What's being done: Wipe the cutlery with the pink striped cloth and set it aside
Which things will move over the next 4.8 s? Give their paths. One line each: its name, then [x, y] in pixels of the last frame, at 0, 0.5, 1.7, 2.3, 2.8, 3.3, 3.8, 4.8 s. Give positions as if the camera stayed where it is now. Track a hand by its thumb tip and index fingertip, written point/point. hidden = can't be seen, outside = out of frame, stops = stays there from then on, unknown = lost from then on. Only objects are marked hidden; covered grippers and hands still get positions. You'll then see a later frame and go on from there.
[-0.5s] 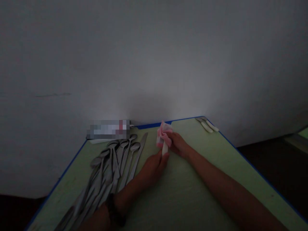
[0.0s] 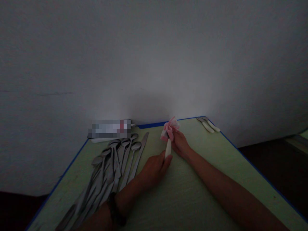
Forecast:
pink and white striped cloth: [170, 130] [168, 131] [165, 133] [165, 134] [169, 131] [168, 133] [168, 130] [163, 134]
white-handled fork: [169, 143] [166, 143] [165, 146] [164, 147] [167, 144] [165, 145] [162, 140] [161, 145]
left hand: [172, 157]/[170, 162] [166, 151]/[168, 160] [167, 148]/[168, 153] [168, 151]/[168, 153] [168, 156]/[166, 160] [168, 152]/[166, 160] [164, 149]/[162, 159] [164, 151]/[161, 163]
right hand: [169, 128]/[167, 127] [167, 131]/[166, 130] [166, 134]/[164, 133] [165, 134]/[161, 134] [169, 129]/[168, 129] [166, 132]/[164, 134] [171, 126]/[168, 126] [164, 135]/[160, 136]

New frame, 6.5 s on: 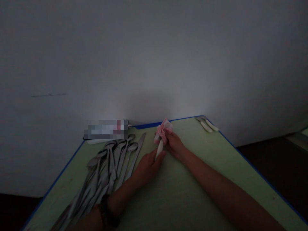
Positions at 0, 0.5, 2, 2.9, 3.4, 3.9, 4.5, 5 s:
white-handled fork: [161, 145] [162, 141] [159, 144] [159, 143] [161, 143] [157, 140] [156, 139] hidden
left hand: [164, 153]/[163, 160] [160, 151]/[162, 161] [160, 149]/[162, 153] [160, 148]/[162, 155] [161, 151]/[163, 156] [155, 147]/[160, 153] [157, 148]/[160, 153] unknown
right hand: [163, 129]/[160, 130] [164, 130]/[162, 129] [163, 133]/[159, 134] [163, 131]/[158, 135] [168, 127]/[161, 130] [167, 130]/[165, 127] [169, 133]/[166, 130] [168, 132]/[163, 129]

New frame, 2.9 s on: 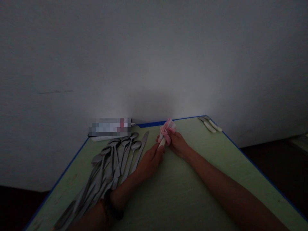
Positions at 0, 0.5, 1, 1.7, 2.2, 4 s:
right hand: [166, 130]/[162, 134] [172, 126]/[164, 129] [171, 130]/[168, 126] [172, 133]/[170, 129] [171, 131]/[166, 128] [162, 130]/[160, 128]

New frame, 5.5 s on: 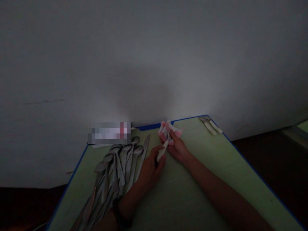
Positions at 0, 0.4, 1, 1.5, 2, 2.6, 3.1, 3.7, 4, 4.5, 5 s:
left hand: [164, 157]/[163, 149] [167, 161]/[167, 152] [165, 156]/[166, 163] [161, 154]/[163, 166] [160, 156]/[161, 168] [159, 155]/[161, 163] [161, 154]/[162, 165] [165, 156]/[164, 166] stops
right hand: [170, 130]/[167, 127] [169, 131]/[166, 128] [176, 129]/[168, 127] [170, 131]/[165, 129] [185, 128]/[171, 126] [174, 132]/[169, 126] [165, 136]/[165, 134] [171, 132]/[169, 132] [165, 136]/[165, 136] stops

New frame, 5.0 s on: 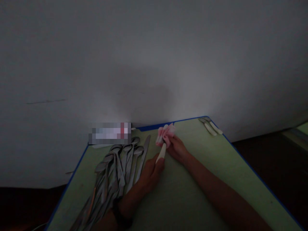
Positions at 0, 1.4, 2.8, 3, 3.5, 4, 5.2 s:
pink and white striped cloth: [166, 135] [164, 138] [166, 143] [169, 144] [160, 155] [165, 157] [167, 148]
white-handled fork: [164, 148] [164, 150] [163, 130] [163, 132] hidden hidden [150, 142]
left hand: [163, 158]/[165, 167] [166, 159]/[164, 171] [159, 149]/[160, 160] [156, 138]/[154, 152] [149, 138]/[147, 151] [153, 140]/[152, 150] unknown
right hand: [166, 136]/[166, 135] [163, 140]/[162, 138] [167, 139]/[165, 141] [169, 143]/[164, 144] [163, 161]/[161, 159] [156, 155]/[163, 156] [163, 151]/[164, 148]

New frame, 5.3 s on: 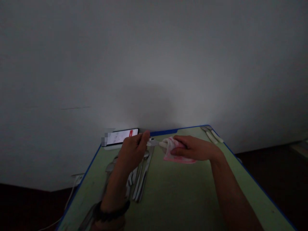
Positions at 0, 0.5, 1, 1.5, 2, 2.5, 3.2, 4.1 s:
pink and white striped cloth: [176, 151] [174, 154] [175, 155] [182, 152] [177, 153] [177, 151] [172, 157] [175, 153]
white-handled fork: [160, 144] [162, 144] [165, 144] [168, 145] [164, 145] [162, 141] [162, 146] [159, 145]
left hand: [150, 133]/[150, 146] [166, 144]/[164, 151] [165, 143]/[161, 152] [156, 138]/[156, 137] [160, 146]/[162, 136] [152, 137]/[154, 130] [162, 149]/[159, 147] [152, 141]/[149, 142]
right hand: [172, 153]/[171, 149] [169, 154]/[168, 153] [170, 155]/[171, 156] [177, 153]/[177, 153] [171, 153]/[172, 155] [172, 150]/[172, 152] [167, 158]/[168, 158] [172, 155]/[176, 155]

